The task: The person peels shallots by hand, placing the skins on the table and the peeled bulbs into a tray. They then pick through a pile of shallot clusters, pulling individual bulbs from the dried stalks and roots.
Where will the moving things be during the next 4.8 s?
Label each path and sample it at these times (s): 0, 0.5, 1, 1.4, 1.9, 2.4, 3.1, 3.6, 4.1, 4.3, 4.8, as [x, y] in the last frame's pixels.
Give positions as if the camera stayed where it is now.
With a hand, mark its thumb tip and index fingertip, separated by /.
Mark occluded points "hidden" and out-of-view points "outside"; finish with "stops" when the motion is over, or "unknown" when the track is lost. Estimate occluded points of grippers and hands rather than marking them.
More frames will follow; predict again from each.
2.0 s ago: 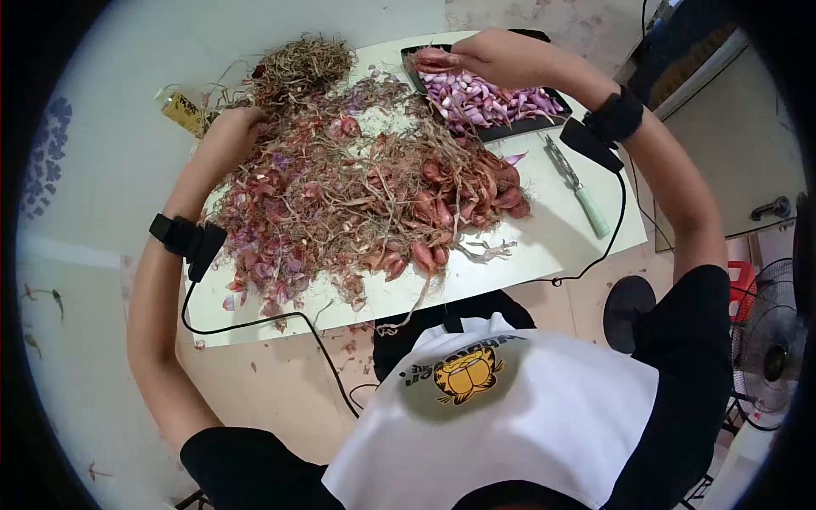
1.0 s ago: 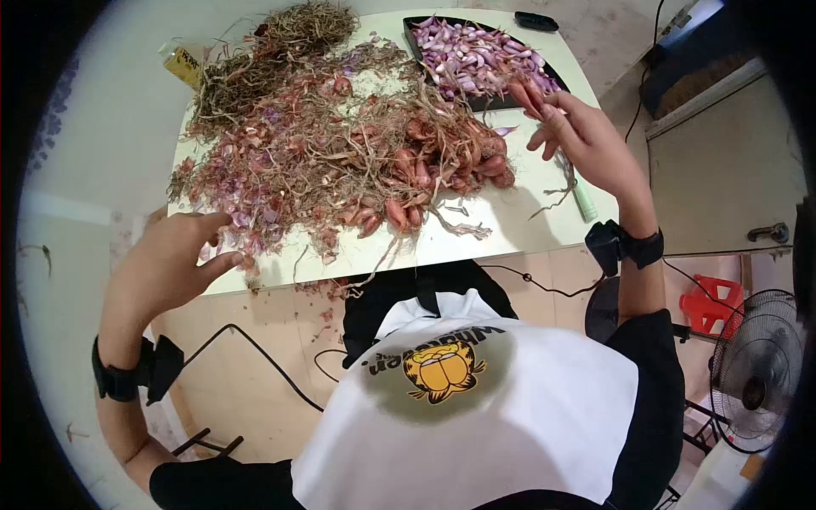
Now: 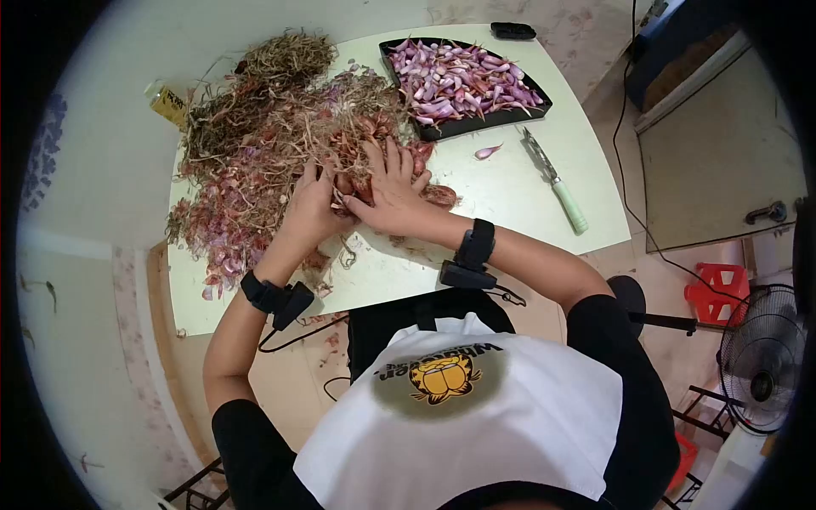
pile of unpeeled shallots with dried stalks: [354, 156] [336, 136] [338, 134] [338, 134] [338, 134] [338, 134] [338, 134] [338, 134] [340, 136] [345, 126] [331, 117]
peeled purple shallot: [486, 152] [486, 152] [486, 152] [472, 135] [482, 117] hidden hidden hidden hidden hidden hidden
shallot cluster with roots: hidden hidden hidden hidden hidden hidden hidden [321, 166] [257, 108] [248, 110] [134, 148]
left hand: [347, 220]/[337, 159] [311, 212]/[296, 132] [396, 172]/[400, 163] [397, 158]/[398, 145] [295, 264]/[284, 234] [258, 309]/[254, 311] [289, 301]/[289, 302] [324, 174]/[308, 169] [252, 127]/[251, 123] [238, 128]/[243, 117] [118, 173]/[130, 154]
right hand: [351, 203]/[370, 145] [401, 177]/[377, 126] [500, 165]/[498, 155] [482, 148]/[485, 138] [495, 125]/[508, 123] [505, 124]/[502, 114] [535, 186]/[527, 183] [488, 143]/[482, 125] [399, 146]/[387, 128] [382, 179]/[351, 160] [364, 141]/[346, 126]

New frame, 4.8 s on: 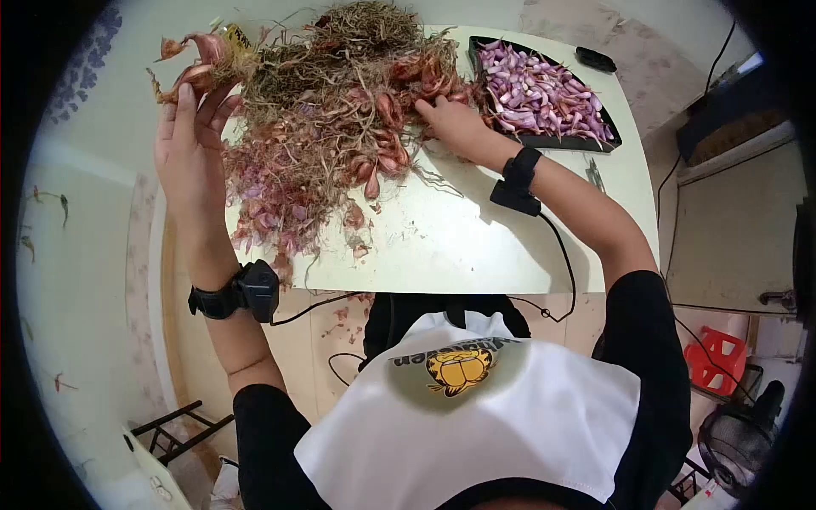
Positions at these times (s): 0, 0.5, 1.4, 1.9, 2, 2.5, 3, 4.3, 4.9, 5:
pile of unpeeled shallots with dried stalks: [411, 96] [402, 100] [435, 77] [415, 86] [420, 86] [411, 87] stops
shallot cluster with roots: [208, 66] [241, 79] [389, 39] outside [306, 75] [419, 186] [362, 226] [332, 186] [362, 192] [356, 200]
left hand: [182, 88]/[199, 72] [216, 105]/[231, 85] [365, 32]/[376, 46] outside/[263, 3] [289, 46]/[310, 62] [423, 177]/[413, 169] [350, 186]/[350, 195] [329, 164]/[313, 162] [359, 165]/[379, 168] [350, 162]/[373, 151]
right hand: [441, 129]/[427, 109] [389, 168]/[366, 156] [373, 94]/[371, 74] [432, 70]/[414, 80] [435, 76]/[419, 89] [439, 105]/[432, 116] [404, 39]/[407, 45] [338, 78]/[349, 93] [337, 95]/[354, 103] [346, 68]/[365, 78]

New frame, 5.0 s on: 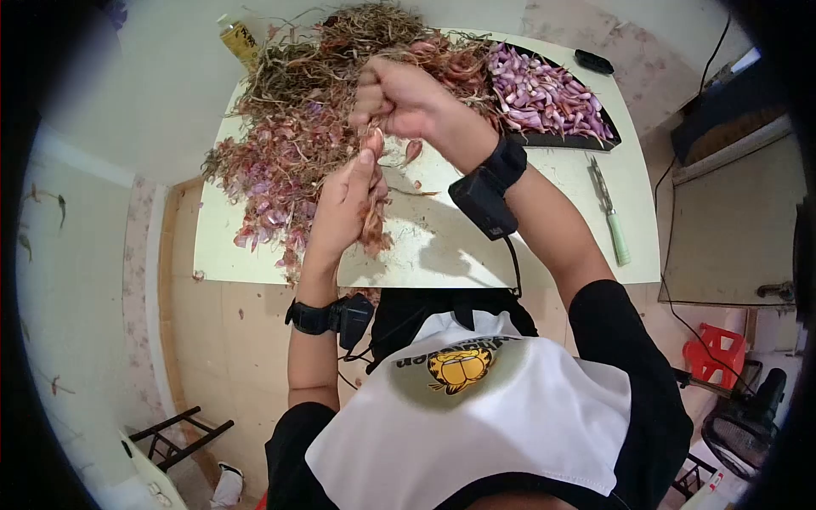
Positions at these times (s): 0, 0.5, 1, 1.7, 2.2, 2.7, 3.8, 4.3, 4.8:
shallot cluster with roots: [375, 191] [502, 248] [481, 179] [332, 196] [324, 167] [364, 149] [380, 182] [333, 160] [320, 153]
left hand: [371, 152]/[391, 144] [536, 218]/[501, 242] [459, 137]/[481, 150] [317, 186]/[329, 194] [326, 170]/[324, 171] [358, 142]/[353, 138] [389, 163]/[387, 178] [310, 139]/[326, 125] [296, 140]/[315, 134]
right hand: [365, 62]/[385, 72] [439, 91]/[458, 86] [484, 125]/[486, 135] [400, 57]/[401, 73] [341, 147]/[346, 148] [366, 134]/[365, 138] [429, 38]/[412, 49] [354, 176]/[380, 190] [390, 168]/[402, 174]

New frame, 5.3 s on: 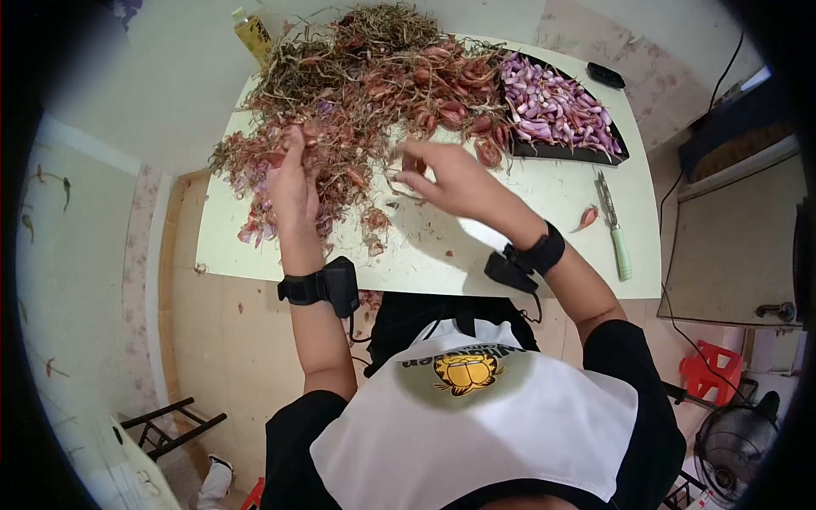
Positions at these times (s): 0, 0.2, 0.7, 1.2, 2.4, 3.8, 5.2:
shallot cluster with roots: [303, 147] [341, 149] [344, 160] [326, 187] [577, 244] hidden hidden
reddish shallot bulb: hidden hidden hidden hidden hidden [355, 131] [375, 214]
left hand: [301, 127]/[303, 127] [346, 132]/[354, 137] [362, 148]/[353, 162] [338, 180]/[324, 195] [573, 253]/[567, 239] [364, 145]/[354, 151] [308, 197]/[316, 191]
right hand: [402, 174]/[407, 177] [385, 129]/[393, 118] [367, 132]/[371, 158] [353, 98]/[356, 94] [420, 156]/[430, 146] [349, 124]/[355, 137] [399, 237]/[417, 231]

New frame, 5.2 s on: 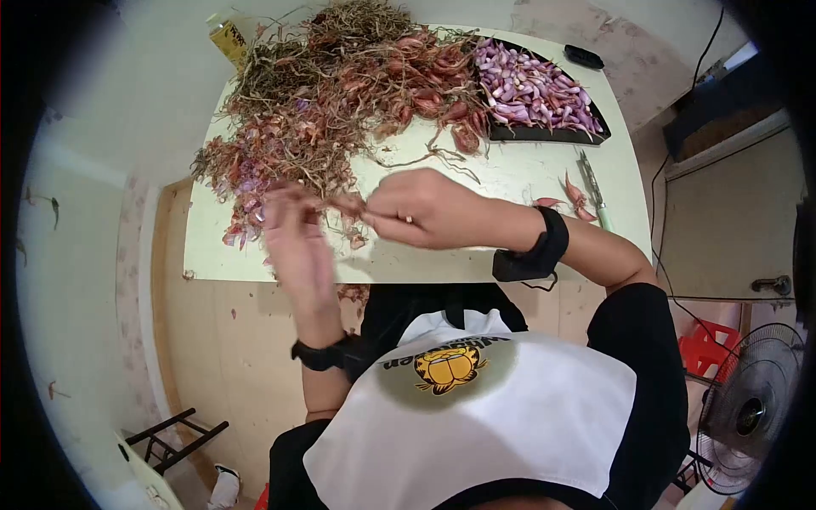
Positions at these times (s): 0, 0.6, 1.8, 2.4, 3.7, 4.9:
reddish shallot bulb: [347, 204] [537, 182] hidden hidden hidden hidden
shallot cluster with dried stalks: hidden hidden [349, 97] [192, 206] [310, 187] [285, 190]
left hand: [282, 193]/[290, 186] [315, 147]/[301, 127] [348, 100]/[363, 112] [214, 210]/[219, 203] [323, 200]/[304, 181] [306, 206]/[301, 189]
right hand: [372, 225]/[390, 218] [550, 191]/[564, 198] [353, 100]/[354, 92] [330, 126]/[334, 129] [261, 175]/[296, 159] [268, 123]/[290, 100]

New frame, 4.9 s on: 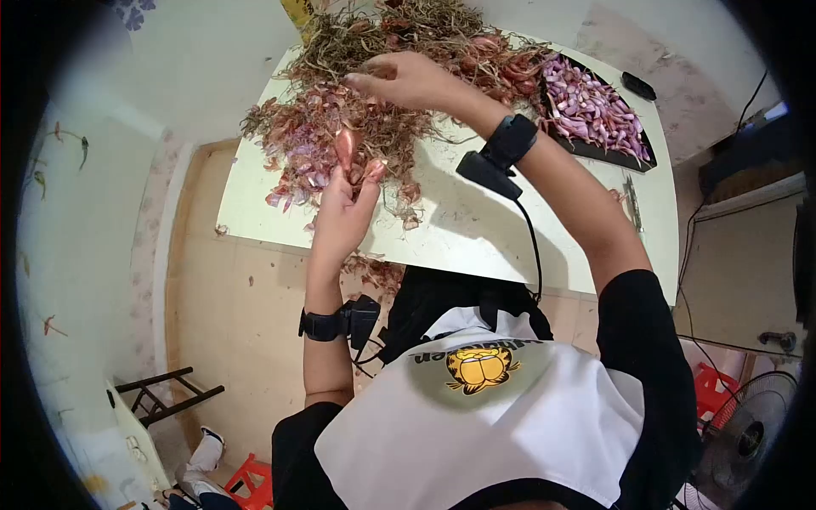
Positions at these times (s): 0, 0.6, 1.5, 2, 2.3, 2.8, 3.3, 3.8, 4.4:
shallot cluster with dried stalks: [354, 156] [372, 156] [402, 121] [415, 142] hidden hidden hidden hidden hidden
reddish shallot bulb: hidden hidden [434, 140] [509, 199] [506, 202] [562, 223] [596, 201] [594, 197] [591, 190]
left hand: [375, 176]/[370, 159] [379, 160]/[374, 158] [404, 118]/[406, 132] [448, 141]/[410, 152] [396, 120]/[371, 80] [470, 133]/[465, 118] [466, 123]/[450, 116] [467, 132]/[450, 121] [488, 105]/[475, 69]
right hand: [350, 87]/[369, 71] [392, 69]/[394, 89] [406, 119]/[403, 123] [458, 116]/[461, 118] [502, 210]/[496, 192] [564, 218]/[570, 202] [593, 214]/[588, 200] [503, 112]/[500, 106] [523, 55]/[514, 71]

